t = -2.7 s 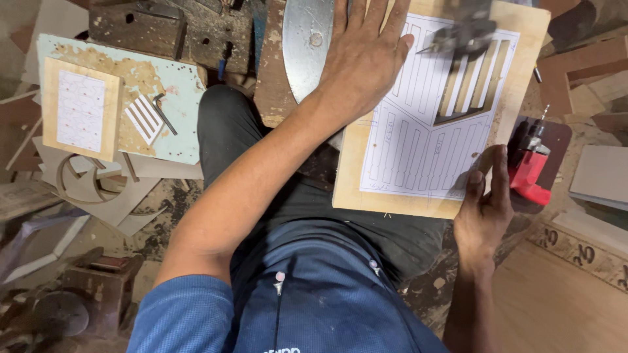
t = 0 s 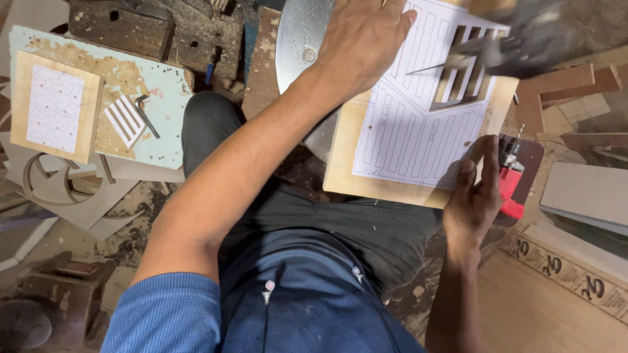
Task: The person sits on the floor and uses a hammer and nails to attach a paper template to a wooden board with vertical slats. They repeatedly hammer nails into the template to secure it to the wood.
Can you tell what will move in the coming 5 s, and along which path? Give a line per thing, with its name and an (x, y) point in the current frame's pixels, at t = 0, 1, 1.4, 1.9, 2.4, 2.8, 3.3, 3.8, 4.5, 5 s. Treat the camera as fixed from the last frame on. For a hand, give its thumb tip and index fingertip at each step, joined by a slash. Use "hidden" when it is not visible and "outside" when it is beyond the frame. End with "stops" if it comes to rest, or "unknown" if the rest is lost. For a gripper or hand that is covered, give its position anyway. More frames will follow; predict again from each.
large wooden board with paper template and cut-out slats: (428, 94) (429, 91) (427, 97) (386, 115) (398, 104) (391, 104) (393, 107) (394, 102) (377, 77) (385, 48)
left hand: (413, 16)/outside (418, 6)/(408, 7) (414, 8)/(404, 11) unknown
right hand: (468, 163)/(495, 141) (469, 160)/(494, 137) (490, 156)/(509, 126) (452, 40)/(451, 18) (463, 64)/(458, 48) (487, 63)/(476, 50) (473, 71)/(479, 59) (477, 60)/(466, 60) (466, 115)/(478, 99) (411, 135)/(434, 103)

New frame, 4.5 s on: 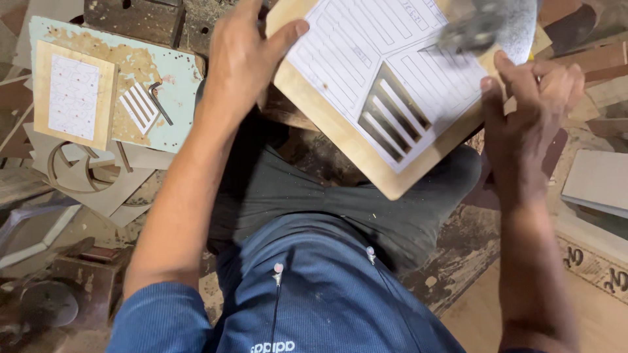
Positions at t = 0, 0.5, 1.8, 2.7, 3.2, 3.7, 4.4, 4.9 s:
large wooden board with paper template and cut-out slats: (385, 56) (392, 24) (402, 19) (397, 7) (405, 7) outside outside (400, 1)
left hand: (302, 23)/outside (344, 1)/outside (347, 142)/(366, 79) (352, 137)/(359, 72) (351, 134)/(365, 67) (354, 133)/(364, 67) (353, 131)/(363, 64) (352, 129)/(365, 58)
right hand: (486, 89)/(499, 70) (425, 115)/(449, 79) (434, 106)/(462, 73) (440, 96)/(465, 61) (441, 99)/(465, 64) (445, 92)/(468, 57) (442, 88)/(465, 50) (444, 84)/(465, 54)

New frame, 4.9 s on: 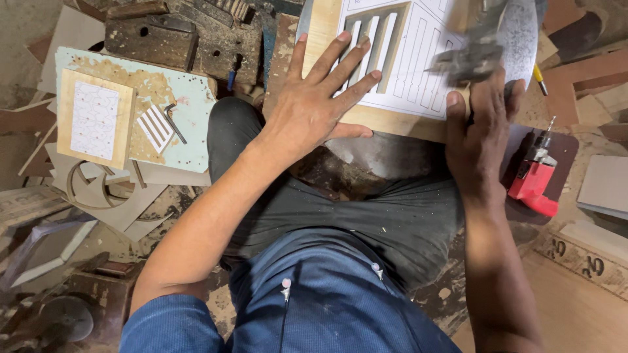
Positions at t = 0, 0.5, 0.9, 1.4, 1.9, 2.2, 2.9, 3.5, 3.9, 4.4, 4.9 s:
large wooden board with paper template and cut-out slats: (410, 18) (410, 20) (404, 16) (404, 18) (409, 22) (408, 25) (373, 30) (364, 91) (361, 88) (363, 95) (386, 130)
left hand: (365, 141)/(378, 72) (367, 138)/(380, 68) (367, 134)/(377, 63) (366, 130)/(377, 63) stops
right hand: (454, 95)/(473, 66) (458, 90)/(467, 67) (461, 85)/(470, 75) (461, 91)/(469, 71) (465, 93)/(465, 80) (464, 90)/(466, 79) (439, 96)/(465, 47) (470, 74)/(475, 40) (462, 75)/(461, 54) (462, 70)/(464, 65) (446, 60)/(460, 33)

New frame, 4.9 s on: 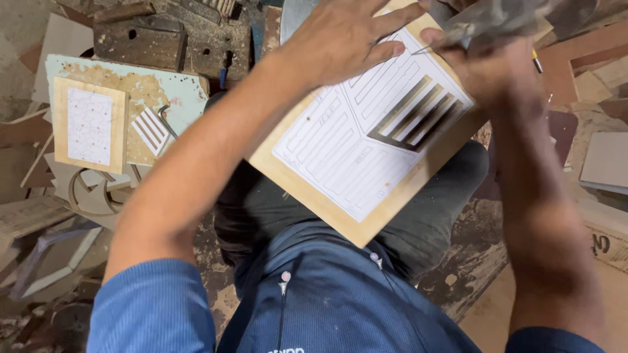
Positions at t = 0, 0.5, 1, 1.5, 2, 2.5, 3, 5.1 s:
large wooden board with paper template and cut-out slats: (371, 126) (402, 116) (403, 111) (399, 113) (402, 108) (402, 102) (400, 98) (406, 75)
right hand: (429, 51)/(442, 22) (459, 58)/(462, 46) (463, 53)/(461, 38) (463, 57)/(462, 43) (467, 48)/(466, 45) (472, 38)/(467, 33) (471, 36)/(464, 17) (485, 17)/outside

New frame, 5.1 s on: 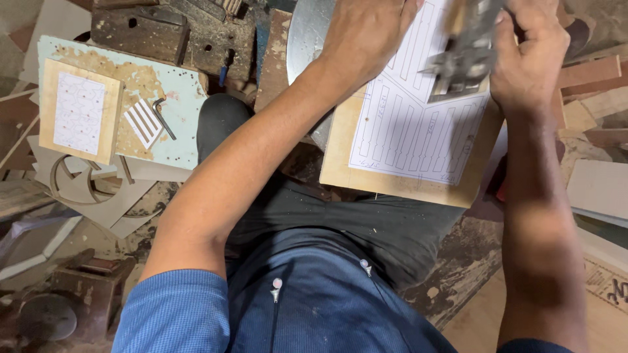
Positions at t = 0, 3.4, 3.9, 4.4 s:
large wooden board with paper template and cut-out slats: (425, 85) (399, 74) (392, 73) (407, 73)
right hand: (508, 35)/(509, 18) (491, 28)/(505, 24) (487, 68)/(487, 57) (446, 151)/(466, 143)

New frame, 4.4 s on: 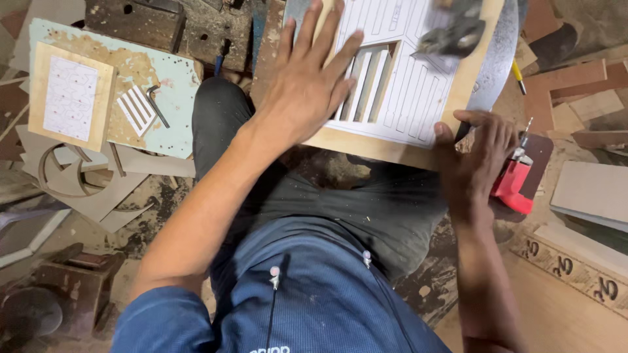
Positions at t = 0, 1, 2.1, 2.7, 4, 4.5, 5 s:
large wooden board with paper template and cut-out slats: (402, 42) (415, 39) (413, 31) (422, 12) (424, 20) (422, 23) (420, 25)
left hand: (353, 82)/(360, 29) (351, 157)/(364, 79) (352, 150)/(364, 71) (350, 137)/(364, 63) (355, 136)/(370, 55) (355, 133)/(372, 51) (356, 133)/(372, 48)
right hand: (440, 126)/(460, 117) (452, 115)/(472, 85) (453, 102)/(471, 72) (459, 109)/(478, 75) (467, 92)/(486, 64) (465, 92)/(474, 81) (473, 93)/(489, 58)

